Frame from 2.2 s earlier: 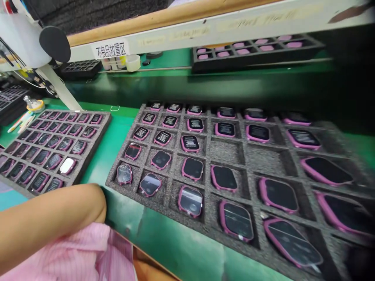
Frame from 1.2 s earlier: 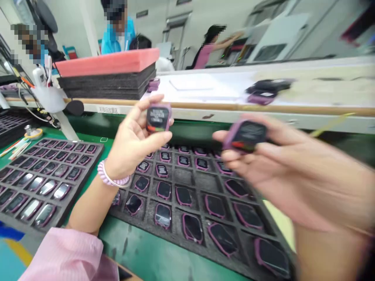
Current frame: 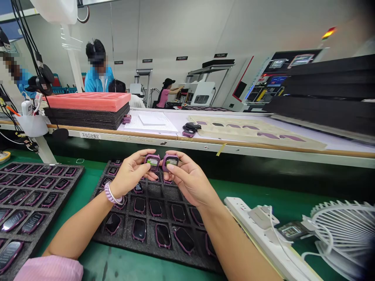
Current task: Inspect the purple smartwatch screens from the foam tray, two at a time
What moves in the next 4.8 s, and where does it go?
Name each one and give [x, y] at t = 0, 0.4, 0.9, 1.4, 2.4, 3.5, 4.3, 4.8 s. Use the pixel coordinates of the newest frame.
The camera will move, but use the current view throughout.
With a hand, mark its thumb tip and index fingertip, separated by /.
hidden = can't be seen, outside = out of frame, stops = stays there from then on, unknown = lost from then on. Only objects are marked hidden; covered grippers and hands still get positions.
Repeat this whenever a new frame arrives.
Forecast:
purple smartwatch: [152, 162] [151, 129] [152, 106] [152, 107] [153, 104] [87, 100] [103, 94] [152, 155]
purple smartwatch: [171, 162] [169, 128] [174, 105] [174, 105] [176, 103] [212, 170] [223, 168] [183, 169]
left hand: [155, 166]/[155, 152] [148, 129]/[154, 119] [153, 116]/[154, 93] [157, 119]/[154, 94] [158, 115]/[155, 87] [90, 107]/[85, 89] [106, 105]/[102, 81] [159, 167]/[154, 141]
right hand: [166, 165]/[166, 154] [174, 121]/[166, 121] [181, 93]/[172, 95] [172, 117]/[171, 96] [174, 115]/[173, 93] [211, 178]/[206, 159] [222, 175]/[216, 156] [182, 179]/[178, 158]

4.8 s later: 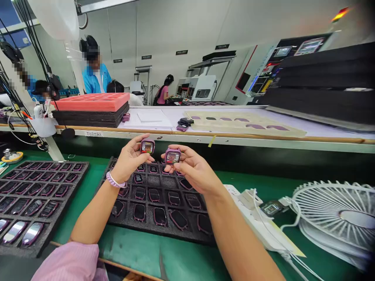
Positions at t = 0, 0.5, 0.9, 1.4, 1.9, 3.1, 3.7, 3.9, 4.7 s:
purple smartwatch: [147, 147] [150, 149] [147, 148] [147, 146] [147, 144] [145, 122] [147, 112] [148, 111] [150, 148]
purple smartwatch: [173, 157] [171, 156] [171, 155] [176, 152] [178, 149] [183, 119] [180, 115] [179, 115] [163, 150]
left hand: [153, 155]/[149, 135] [155, 159]/[152, 139] [151, 155]/[147, 134] [149, 154]/[146, 132] [149, 154]/[144, 132] [150, 133]/[146, 112] [152, 121]/[148, 101] [151, 122]/[149, 100] [156, 155]/[151, 135]
right hand: [171, 164]/[169, 148] [170, 163]/[168, 147] [171, 162]/[169, 146] [175, 162]/[176, 144] [174, 157]/[177, 140] [186, 117]/[184, 108] [182, 112]/[180, 106] [182, 111]/[179, 106] [163, 159]/[162, 141]

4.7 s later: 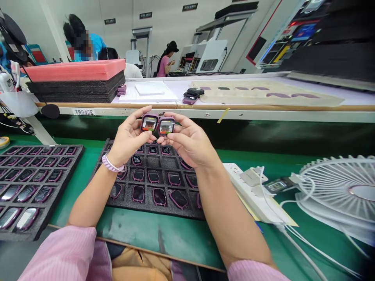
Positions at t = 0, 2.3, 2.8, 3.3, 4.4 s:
purple smartwatch: [149, 124] hidden hidden hidden [154, 150]
purple smartwatch: [166, 126] hidden hidden [191, 126] [168, 150]

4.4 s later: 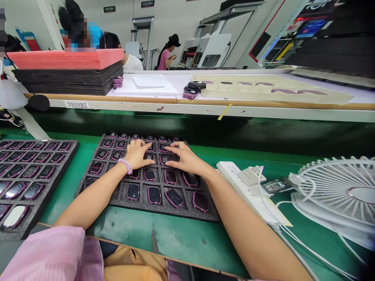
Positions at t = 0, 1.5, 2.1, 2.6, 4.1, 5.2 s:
purple smartwatch: [150, 147] [146, 157] stops
purple smartwatch: [165, 148] [160, 158] stops
purple smartwatch: [96, 168] [139, 128] [140, 131] stops
purple smartwatch: hidden [152, 129] [156, 132] [155, 134] [156, 134] [150, 136]
left hand: [153, 161]/[152, 146] [140, 130]/[136, 124] [139, 134]/[139, 118] [139, 135]/[139, 120] [139, 135]/[138, 119] [142, 132]/[137, 120]
right hand: [167, 161]/[163, 150] [147, 129]/[146, 119] [156, 130]/[152, 118] [157, 131]/[152, 121] [155, 132]/[151, 122] [150, 132]/[146, 126]

